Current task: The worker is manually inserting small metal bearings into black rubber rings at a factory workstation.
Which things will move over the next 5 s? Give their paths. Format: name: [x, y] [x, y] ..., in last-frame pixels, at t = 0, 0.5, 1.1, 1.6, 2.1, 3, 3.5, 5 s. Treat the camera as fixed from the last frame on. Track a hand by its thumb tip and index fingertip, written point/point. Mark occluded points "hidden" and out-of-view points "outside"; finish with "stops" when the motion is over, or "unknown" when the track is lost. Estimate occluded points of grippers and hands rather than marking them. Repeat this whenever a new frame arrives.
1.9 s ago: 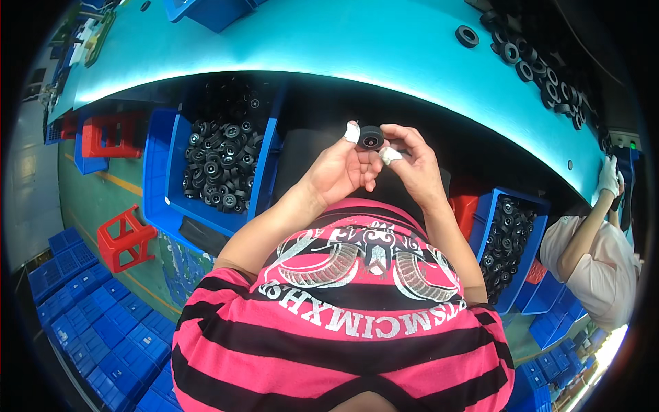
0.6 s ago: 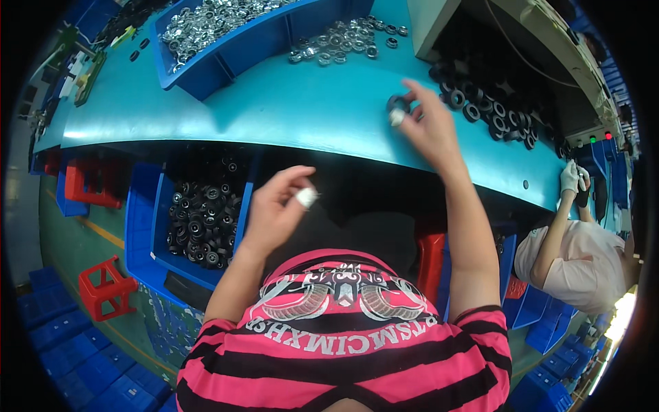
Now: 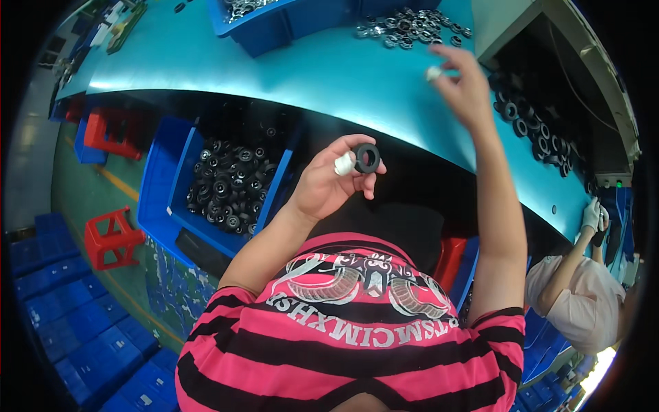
black rubber ring: [367, 158] [366, 162] [378, 175] [377, 177] [376, 178] [372, 178] [377, 176] [371, 181]
shiny metal bearing: hidden [447, 63] [397, 173] [385, 183] [377, 179] [376, 181] [378, 176] hidden
left hand: [348, 155]/[371, 139] [342, 153]/[376, 148] [360, 166]/[385, 162] [371, 177]/[384, 166] [374, 177]/[386, 167] [377, 180]/[382, 169] [371, 175]/[382, 163] [375, 181]/[375, 169]
right hand: [426, 80]/[427, 53] [436, 65]/[439, 56] [393, 186]/[400, 162] [389, 191]/[392, 174] [390, 192]/[396, 162] [382, 193]/[381, 173] [390, 185]/[386, 171] [382, 189]/[380, 171]

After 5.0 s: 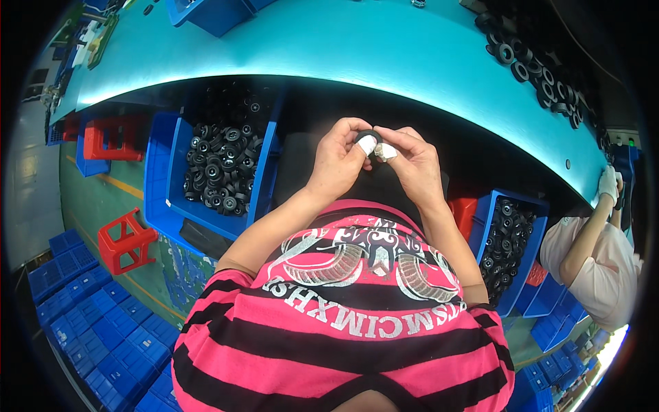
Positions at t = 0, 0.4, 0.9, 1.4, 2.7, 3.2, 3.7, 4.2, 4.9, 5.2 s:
black rubber ring: [368, 142] [374, 138] [369, 143] [377, 138] [375, 142] [301, 130] hidden hidden hidden hidden
black rubber ring: hidden hidden hidden hidden hidden hidden [503, 28] [384, 119] [367, 129] [368, 131]
shiny metal bearing: [418, 2] [418, 2] [418, 2] [418, 2] [418, 2] [418, 2] [418, 2] [418, 2] [436, 15] [430, 52]
left hand: [372, 142]/[370, 129] [376, 142]/[375, 123] [373, 145]/[370, 128] [383, 158]/[380, 121] [372, 157]/[375, 128] [301, 140]/[289, 111] [293, 135]/[284, 106] [372, 109]/[395, 100] [341, 112]/[382, 105] [343, 116]/[383, 109]
right hand: [380, 150]/[376, 131] [388, 139]/[384, 124] [383, 144]/[379, 135] [397, 134]/[385, 127] [390, 147]/[379, 138] [438, 123]/[434, 111] [493, 34]/[502, 16] [394, 138]/[387, 102] [429, 22]/[432, 7] [430, 59]/[432, 40]

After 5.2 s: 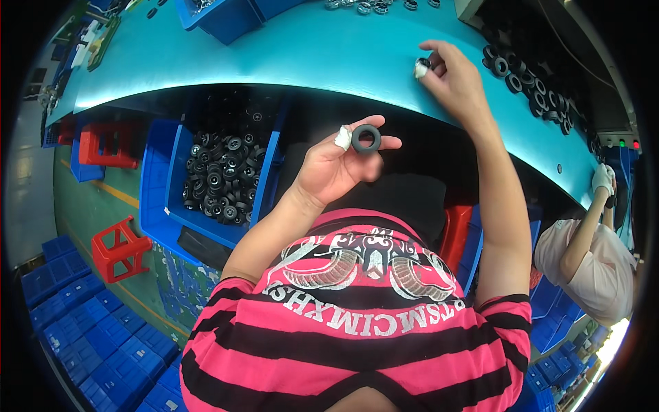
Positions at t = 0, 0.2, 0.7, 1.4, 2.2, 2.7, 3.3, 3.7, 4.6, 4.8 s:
shiny metal bearing: [423, 64] [423, 117] [415, 153] [397, 157] [395, 159] [393, 159] [401, 153] stops
left hand: [342, 124]/[380, 118] [346, 129]/[381, 121] [350, 136]/[368, 138] [349, 132]/[362, 137] [344, 134]/[361, 139] [343, 130]/[362, 135] [347, 132]/[362, 135] [345, 130]/[371, 129] [370, 153]/[370, 125] [374, 164]/[367, 121]
right hand: [423, 70]/[426, 53] [426, 132]/[422, 105] [417, 168]/[413, 144] [396, 171]/[395, 148] [394, 173]/[398, 150] [394, 172]/[398, 149] [399, 166]/[405, 144] stops

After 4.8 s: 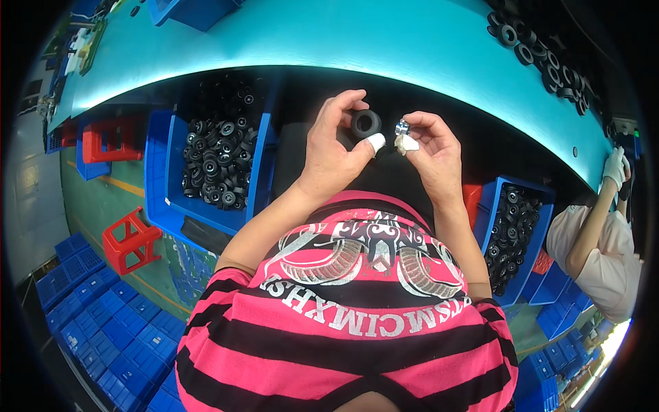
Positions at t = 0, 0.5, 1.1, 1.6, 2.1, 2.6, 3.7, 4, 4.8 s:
black rubber ring: [366, 124] [365, 122] [381, 125] [385, 126] [380, 126] [382, 125] [377, 128] [378, 128] [373, 123]
shiny metal bearing: [402, 128] [400, 129] [391, 135] [400, 132] [388, 130] [387, 132] stops
left hand: [372, 142]/[361, 95] [370, 142]/[360, 96] [372, 133]/[385, 108] [376, 134]/[388, 112] [375, 133]/[384, 110] [377, 133]/[387, 111] [379, 133]/[384, 114] [381, 131]/[387, 114] [377, 130]/[383, 109]
right hand: [400, 144]/[405, 119] [399, 145]/[404, 119] [390, 147]/[397, 124] [395, 141]/[407, 124] [391, 144]/[396, 117] [393, 141]/[397, 116] [387, 143]/[387, 122] [388, 143]/[387, 121] [388, 140]/[382, 121]

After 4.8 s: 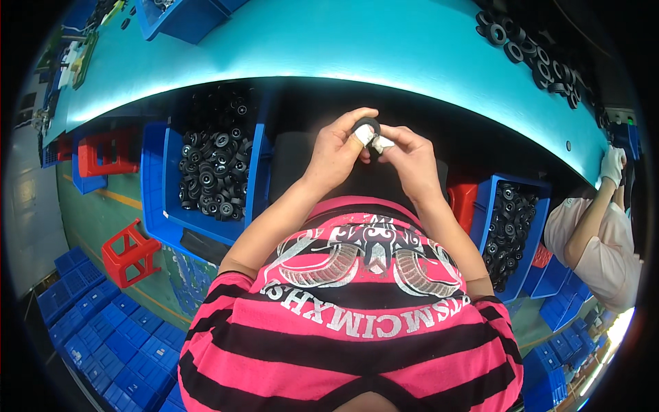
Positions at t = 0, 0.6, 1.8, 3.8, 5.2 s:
black rubber ring: [367, 130] [378, 136] [375, 136] [239, 141] hidden
shiny metal bearing: [376, 138] [377, 138] [376, 136] [239, 141] hidden
left hand: [371, 136]/[376, 115] [371, 149]/[378, 117] [372, 138]/[377, 120] [248, 147]/[236, 121] [324, 98]/[361, 80]
right hand: [382, 146]/[375, 127] [381, 141]/[376, 132] [390, 134]/[381, 123] [447, 96]/[450, 78] outside

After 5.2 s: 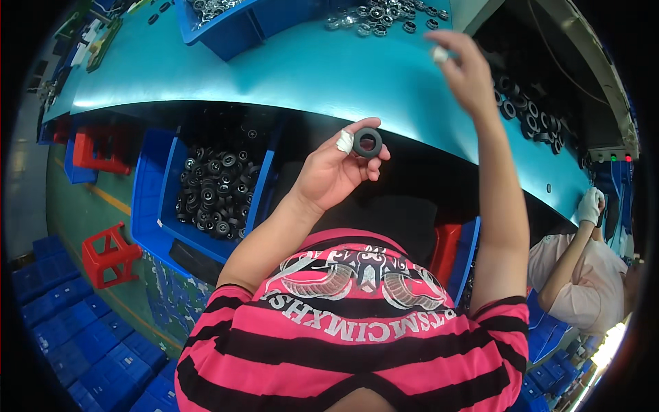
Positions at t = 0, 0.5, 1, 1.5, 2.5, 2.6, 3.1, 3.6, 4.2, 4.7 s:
black rubber ring: [367, 142] [359, 147] [368, 154] [374, 172] [377, 175] [376, 176] [378, 178] [379, 184] [375, 177] [375, 179]
shiny metal bearing: hidden hidden [423, 145] [397, 191] [394, 188] [398, 187] [404, 183] [390, 188] [378, 180] [375, 182]
left hand: [345, 133]/[376, 122] [336, 137]/[367, 127] [365, 163]/[371, 137] [377, 186]/[380, 157] [381, 195]/[385, 159] [380, 194]/[380, 159] [380, 199]/[379, 164] [381, 203]/[387, 167] [378, 182]/[382, 164] [377, 184]/[383, 167]
right hand: [436, 55]/[430, 36] [418, 47]/[418, 34] [424, 159]/[422, 136] [393, 203]/[394, 181] [390, 201]/[394, 176] [393, 200]/[401, 174] [402, 197]/[408, 173] [389, 200]/[393, 181] [384, 200]/[387, 173] [376, 202]/[381, 172]

